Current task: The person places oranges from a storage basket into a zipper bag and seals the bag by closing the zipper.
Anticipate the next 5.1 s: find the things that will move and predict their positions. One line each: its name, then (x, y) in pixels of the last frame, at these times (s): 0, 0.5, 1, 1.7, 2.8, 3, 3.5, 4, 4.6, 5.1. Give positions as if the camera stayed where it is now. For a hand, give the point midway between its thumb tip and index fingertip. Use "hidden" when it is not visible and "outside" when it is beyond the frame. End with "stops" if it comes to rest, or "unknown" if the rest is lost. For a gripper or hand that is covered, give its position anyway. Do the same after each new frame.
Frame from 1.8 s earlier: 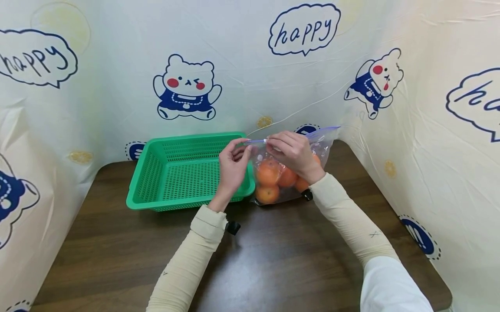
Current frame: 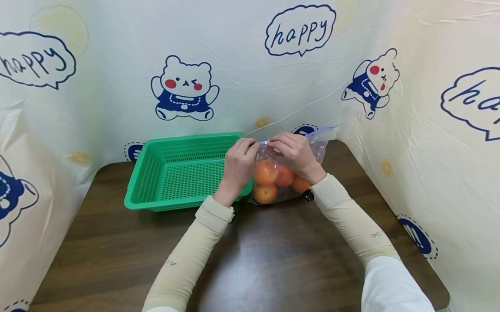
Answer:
right hand: (260, 146) (264, 146) (268, 143) (267, 144) (272, 146) (274, 146) (277, 143) (280, 142) (283, 142) (285, 142)

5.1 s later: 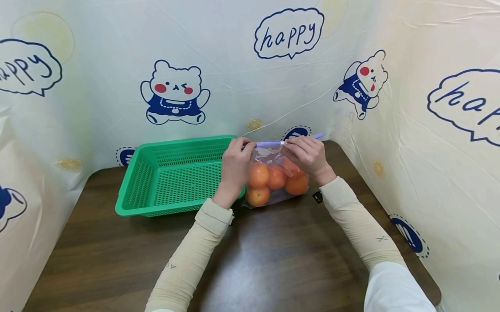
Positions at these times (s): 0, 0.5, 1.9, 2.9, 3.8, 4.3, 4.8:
left hand: (248, 145) (260, 144) (258, 147) (257, 146) (255, 148) (272, 146) (279, 146)
right hand: (276, 145) (276, 146) (283, 145) (293, 144) stops

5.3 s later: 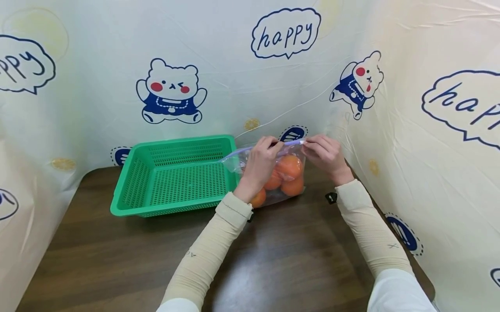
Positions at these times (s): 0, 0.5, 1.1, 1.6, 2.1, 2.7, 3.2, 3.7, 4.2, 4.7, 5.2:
left hand: (275, 145) (274, 146) (278, 147) (264, 142) (228, 153) (224, 161) (228, 154) (229, 146) (228, 142) stops
right hand: (296, 144) (299, 144) (300, 138) (296, 142) (300, 142) (306, 141) (311, 139) (308, 135) (303, 132) (299, 130) (297, 130)

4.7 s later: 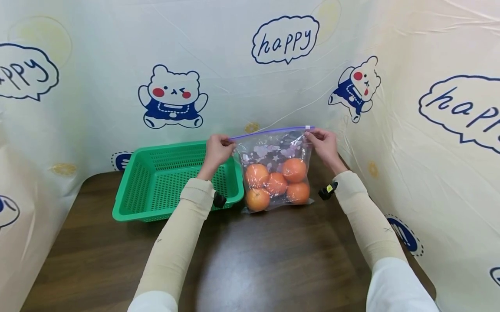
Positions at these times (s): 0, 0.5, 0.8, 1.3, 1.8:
left hand: (228, 144) (227, 144) (224, 144) (206, 138) (157, 142)

